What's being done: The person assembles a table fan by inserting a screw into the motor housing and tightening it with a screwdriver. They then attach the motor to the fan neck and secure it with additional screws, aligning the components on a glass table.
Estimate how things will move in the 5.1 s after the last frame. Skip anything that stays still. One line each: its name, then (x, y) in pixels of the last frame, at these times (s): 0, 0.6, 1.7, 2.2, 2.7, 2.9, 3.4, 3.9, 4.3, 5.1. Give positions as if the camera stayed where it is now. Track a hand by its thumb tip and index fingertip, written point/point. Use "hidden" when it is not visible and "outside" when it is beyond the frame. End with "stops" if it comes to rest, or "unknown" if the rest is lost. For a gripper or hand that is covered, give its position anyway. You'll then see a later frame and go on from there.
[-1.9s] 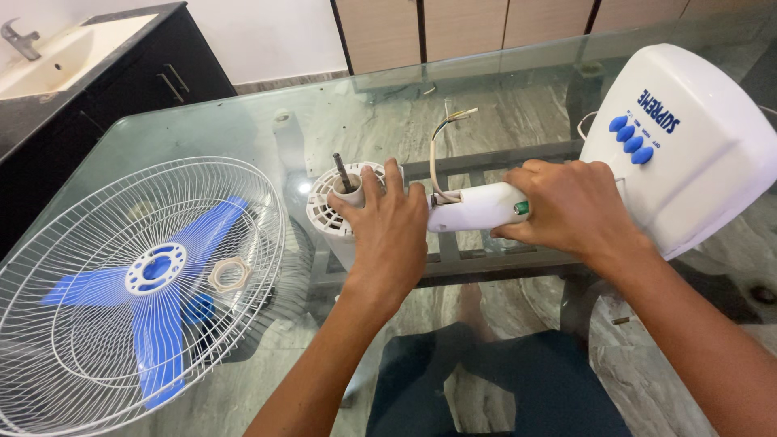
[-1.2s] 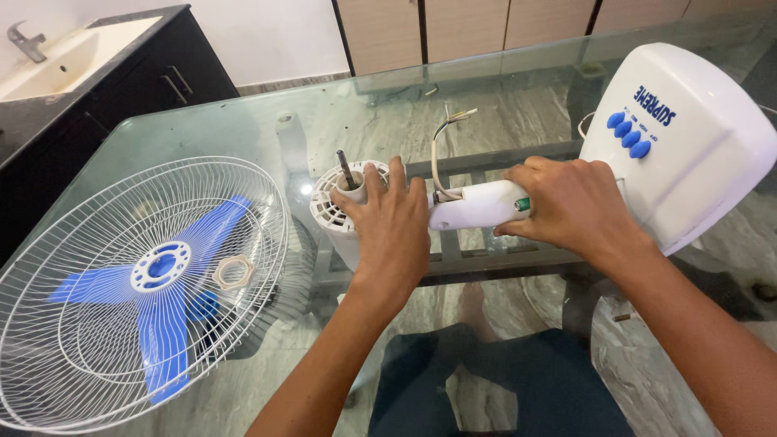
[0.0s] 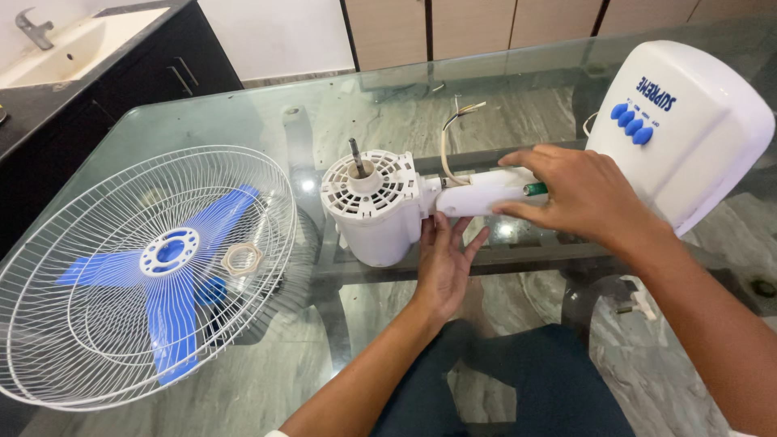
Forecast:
white fan base with neck and blue buttons: (636, 165) (615, 170) (621, 182) stops
green-handled screwdriver: (535, 189) (510, 211) (470, 239) (464, 234) (480, 219) (480, 217) (475, 224) (483, 210) (485, 246) (465, 246)
right hand: (500, 213)/(510, 167) (476, 219)/(483, 203) (454, 237)/(466, 229) (450, 233)/(463, 227) (452, 224)/(476, 217) (452, 231)/(471, 210) (447, 219)/(468, 202) (466, 230)/(466, 203) (462, 247)/(480, 232) (460, 277)/(467, 265)

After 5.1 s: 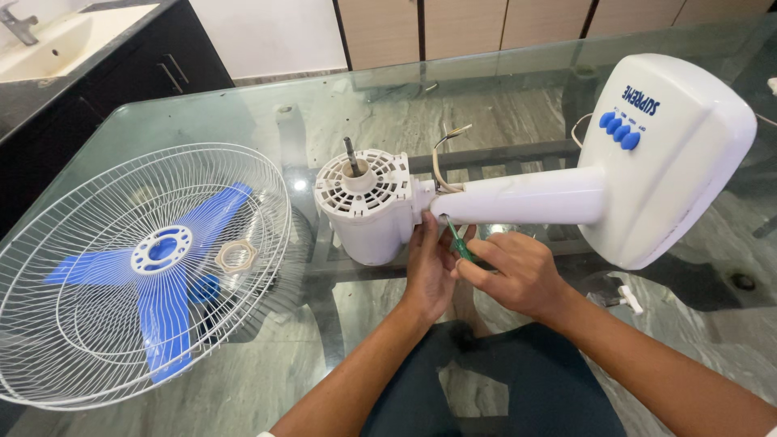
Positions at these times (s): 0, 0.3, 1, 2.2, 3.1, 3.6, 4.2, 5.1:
left hand: (423, 214)/(447, 207) (423, 213)/(447, 205) (423, 213)/(447, 205) (436, 220)/(449, 236) (444, 224)/(453, 239) (439, 223)/(453, 243) (446, 230)/(456, 242) (450, 232)/(458, 241)
right hand: (456, 275)/(463, 263) (456, 275)/(459, 265) (466, 269)/(462, 272) (441, 282)/(451, 259) (445, 287)/(454, 262) (441, 277)/(467, 267) (455, 277)/(462, 260) (452, 283)/(473, 263)

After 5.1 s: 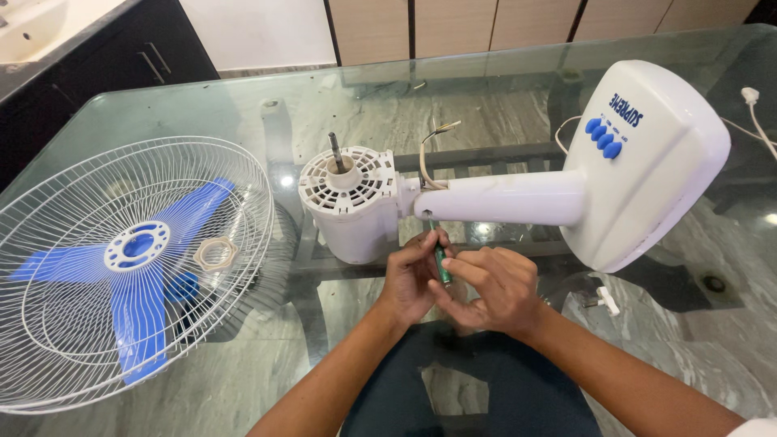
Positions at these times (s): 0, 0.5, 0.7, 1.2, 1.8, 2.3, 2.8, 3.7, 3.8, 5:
right hand: (431, 281)/(451, 262) (428, 279)/(460, 275) (434, 274)/(468, 270) (434, 278)/(440, 265) (428, 290)/(456, 263) (425, 288)/(450, 271) (432, 275)/(436, 259) (427, 279)/(434, 270) (422, 281)/(441, 271) (427, 282)/(458, 270)

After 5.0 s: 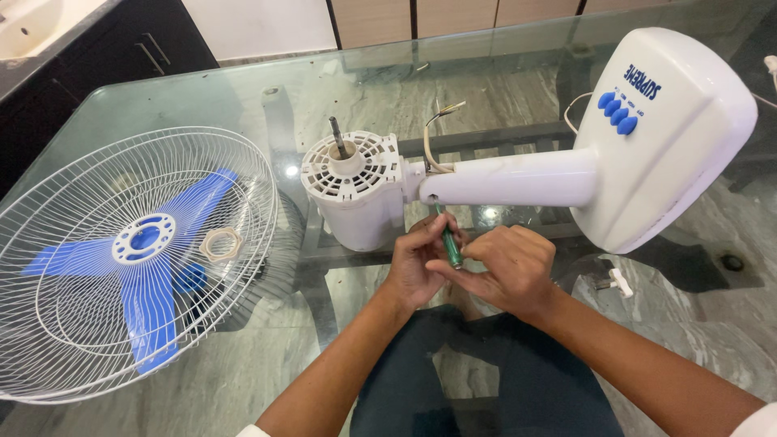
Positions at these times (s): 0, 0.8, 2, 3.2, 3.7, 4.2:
right hand: (436, 268)/(467, 255) (435, 276)/(477, 272) (440, 269)/(450, 251) (438, 281)/(432, 270) (433, 274)/(461, 255) (428, 276)/(444, 268)

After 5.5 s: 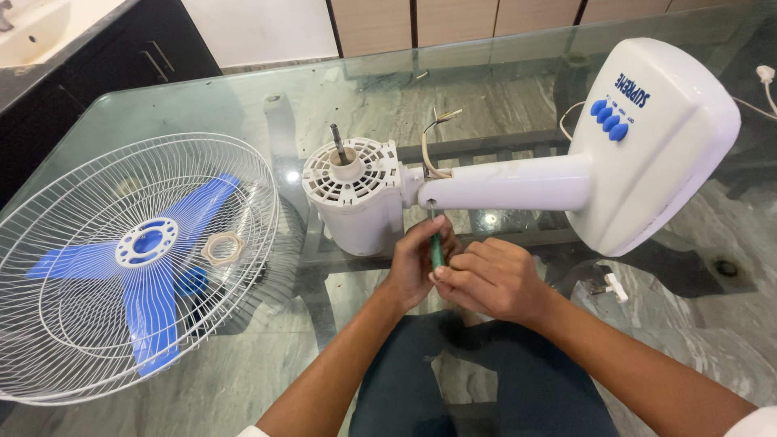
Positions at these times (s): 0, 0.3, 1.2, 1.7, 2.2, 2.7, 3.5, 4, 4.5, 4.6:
white fan base with neck and blue buttons: (602, 164) (602, 164) (602, 164) (602, 164) (602, 164) (601, 157) (611, 177) (608, 172) (607, 166) (605, 165)
green-handled screwdriver: (436, 245) (451, 245) (453, 243) (443, 248) (524, 212) (526, 187) (544, 179) (542, 183) (548, 176) (547, 177)
left hand: (438, 215)/(442, 233) (443, 221)/(457, 229) (444, 225)/(456, 230) (438, 212)/(442, 237) (435, 208)/(443, 208) (432, 207)/(439, 200) (429, 213)/(422, 229) (392, 221)/(288, 177) stops
right hand: (437, 281)/(441, 272) (444, 264)/(479, 277) (437, 278)/(484, 274) (440, 272)/(450, 268) (497, 197)/(516, 183) (477, 195)/(499, 154) (490, 228)/(499, 180) (478, 214)/(489, 175) (483, 193)/(487, 153) (483, 196)/(487, 154)

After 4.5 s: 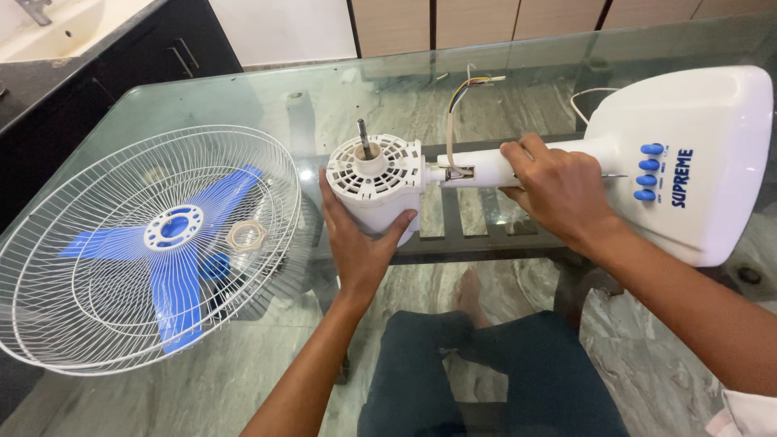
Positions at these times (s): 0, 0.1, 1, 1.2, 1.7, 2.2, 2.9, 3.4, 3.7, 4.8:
white fan base with neck and blue buttons: (631, 168) (630, 167) (634, 165) (639, 160) (639, 166) (635, 168) (635, 171) (634, 174) (637, 171) (605, 170)
white fan motor housing: (376, 188) (377, 189) (375, 189) (376, 187) (379, 188) (378, 191) (378, 191) (378, 191) (378, 191) (368, 217)
left hand: (414, 216)/(317, 172) (414, 216)/(316, 171) (414, 216)/(316, 171) (414, 215)/(318, 170) (417, 214)/(324, 168) (462, 247)/(455, 207) (459, 250)/(447, 207) (495, 261)/(452, 202) (478, 237)/(452, 207) (447, 225)/(453, 212)
right hand: (503, 192)/(509, 152) (504, 194)/(510, 152) (508, 193)/(506, 150) (509, 216)/(504, 164) (516, 225)/(505, 176) (506, 222)/(496, 171) (509, 225)/(494, 173) (507, 224)/(493, 174) (507, 220)/(494, 169) (498, 205)/(482, 168)

